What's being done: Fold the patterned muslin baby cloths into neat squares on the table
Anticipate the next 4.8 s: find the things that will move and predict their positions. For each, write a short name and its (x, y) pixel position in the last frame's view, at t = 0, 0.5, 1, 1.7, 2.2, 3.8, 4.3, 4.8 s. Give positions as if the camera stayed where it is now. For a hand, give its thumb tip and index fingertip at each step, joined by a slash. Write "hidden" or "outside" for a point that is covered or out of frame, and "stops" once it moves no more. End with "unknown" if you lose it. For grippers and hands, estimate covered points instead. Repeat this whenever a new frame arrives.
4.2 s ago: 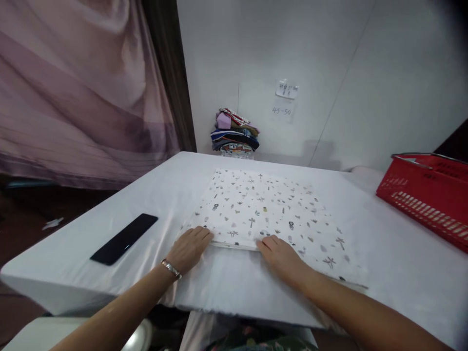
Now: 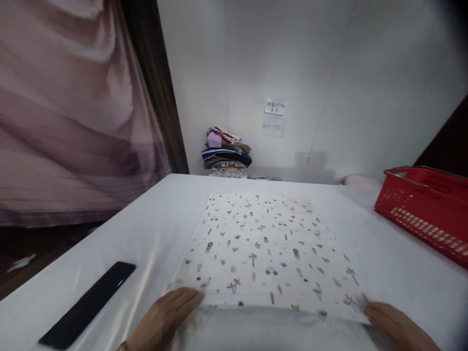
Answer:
left hand: (182, 310)/(205, 299) (166, 308)/(183, 297) (177, 296)/(192, 277) (209, 248)/(215, 240) (223, 220)/(222, 211) (206, 235)/(212, 229) (192, 282)/(204, 267) unknown

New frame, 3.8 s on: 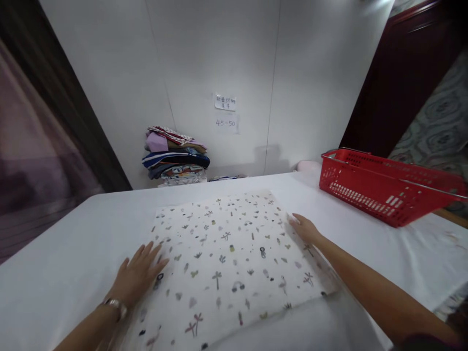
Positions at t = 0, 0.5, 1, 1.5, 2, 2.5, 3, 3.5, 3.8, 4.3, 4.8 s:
white patterned muslin cloth: (222, 253) (222, 253) (222, 253) (222, 253) (222, 253) (222, 253) (222, 253) (222, 253) (222, 253) (244, 258) (234, 259)
left hand: (155, 267)/(164, 255) (137, 341)/(155, 312) unknown
right hand: (290, 220)/(290, 214) (323, 264)/(324, 250) (331, 274)/(325, 261) (294, 286)/(283, 265) unknown

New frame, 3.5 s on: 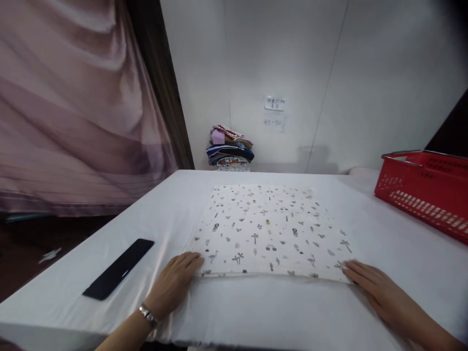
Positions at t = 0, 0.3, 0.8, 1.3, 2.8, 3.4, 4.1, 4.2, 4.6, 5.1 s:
white patterned muslin cloth: (266, 224) (266, 224) (277, 228) (267, 226) (264, 224) stops
left hand: (183, 276)/(204, 261) (179, 272)/(196, 261) (183, 259)/(188, 259) (191, 261)/(188, 255) (185, 257)/(186, 264) (185, 255)/(185, 256) (185, 254)/(184, 253) (186, 255)/(185, 253) (188, 256)/(186, 250) (188, 258)/(186, 244)
right hand: (364, 290)/(344, 273) (351, 286)/(333, 270) (220, 268)/(214, 264) (193, 264)/(194, 264) (189, 267)/(191, 261) (199, 249)/(198, 257) (200, 249)/(200, 253) (200, 249)/(200, 252) (203, 244)/(202, 247) (194, 259)/(194, 254)

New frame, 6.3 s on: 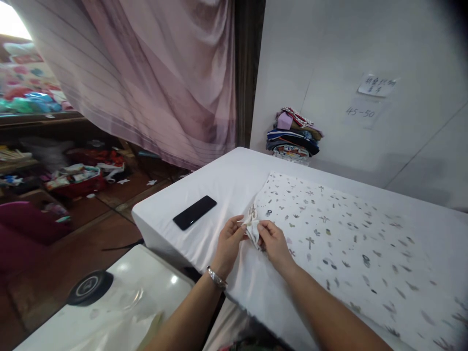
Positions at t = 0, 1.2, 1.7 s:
right hand: (258, 225)/(255, 229) (271, 223)/(267, 226) (249, 235)/(245, 237)

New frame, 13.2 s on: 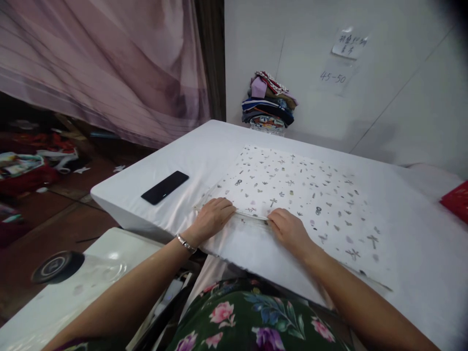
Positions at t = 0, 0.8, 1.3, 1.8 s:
left hand: (234, 214)/(236, 213) (264, 228)/(267, 227) (261, 230)/(261, 231) (261, 230)/(260, 233)
right hand: (270, 222)/(267, 223) (274, 216)/(273, 221) (272, 224)/(271, 227) (275, 229)/(272, 234)

